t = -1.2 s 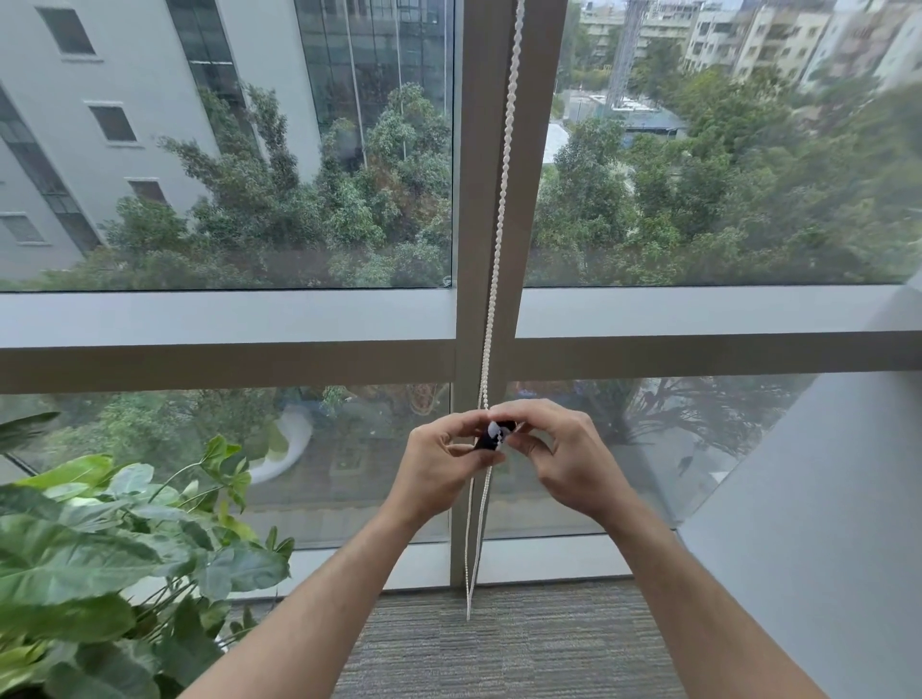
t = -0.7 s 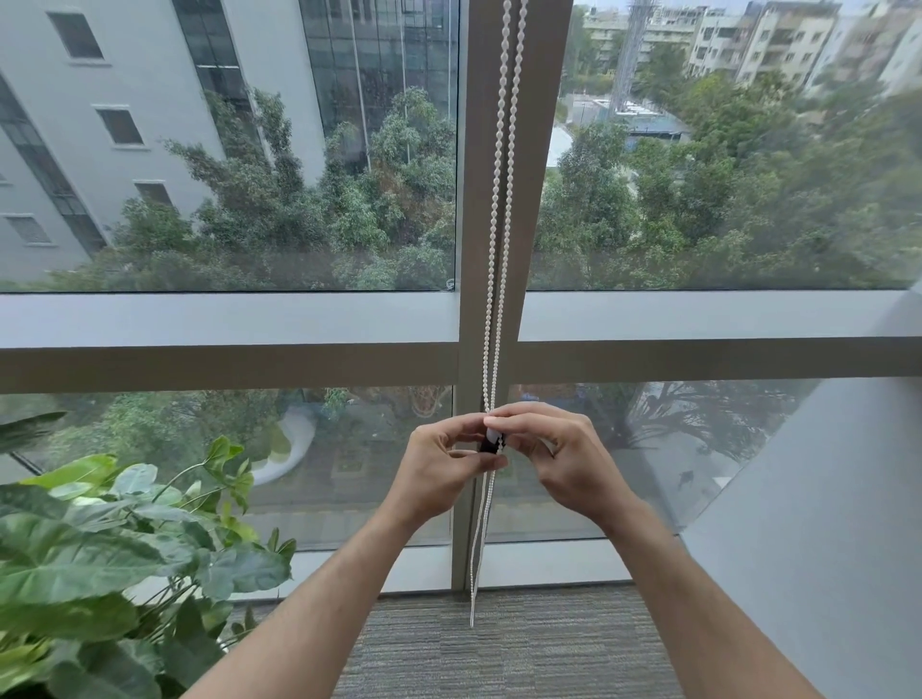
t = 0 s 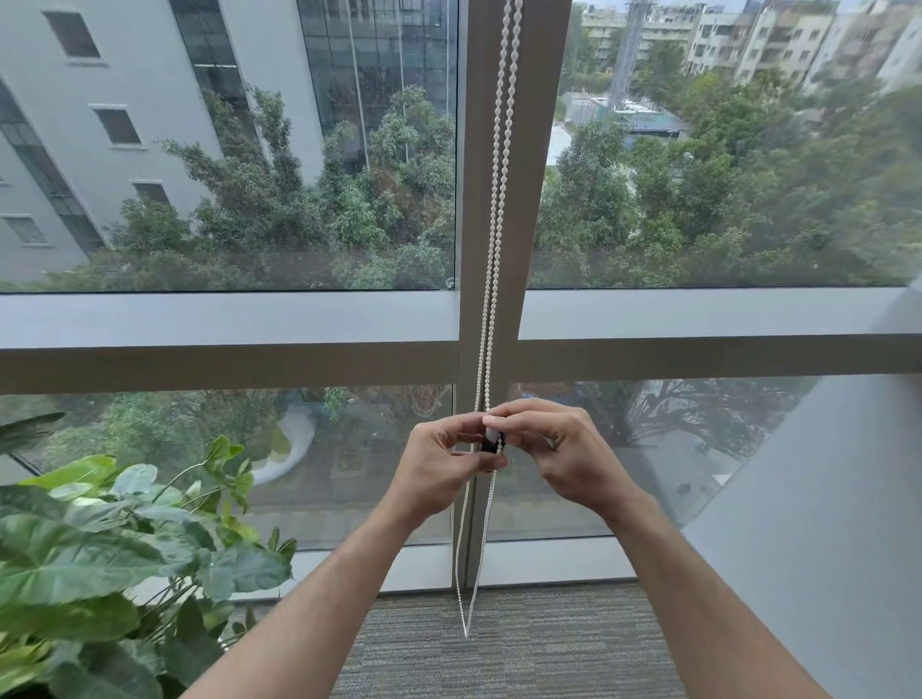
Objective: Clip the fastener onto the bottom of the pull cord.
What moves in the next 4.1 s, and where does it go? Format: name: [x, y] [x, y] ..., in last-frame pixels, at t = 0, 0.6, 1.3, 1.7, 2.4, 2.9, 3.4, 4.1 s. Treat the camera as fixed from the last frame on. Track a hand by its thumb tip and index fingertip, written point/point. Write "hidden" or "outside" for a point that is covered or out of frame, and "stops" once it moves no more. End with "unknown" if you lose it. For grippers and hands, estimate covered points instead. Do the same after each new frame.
small black and white fastener: [491, 440] [485, 433] [487, 459] [511, 481] [521, 577] [519, 618] [505, 647] [498, 652]
white beaded pull cord: [488, 324] [485, 328] [503, 336] [490, 350] [470, 429] [456, 492] [469, 537] [471, 548]
left hand: [504, 461]/[505, 421] [499, 459]/[497, 417] [504, 472]/[503, 435] [485, 463]/[485, 452] [475, 538]/[471, 533] [463, 581]/[462, 580] [471, 610]/[469, 607] [478, 616]/[477, 614]
right hand: [509, 430]/[488, 417] [516, 418]/[504, 395] [482, 452]/[492, 424] [487, 490]/[510, 453] [495, 590]/[510, 569] [498, 626]/[514, 612] [484, 645]/[500, 638] [484, 644]/[492, 650]

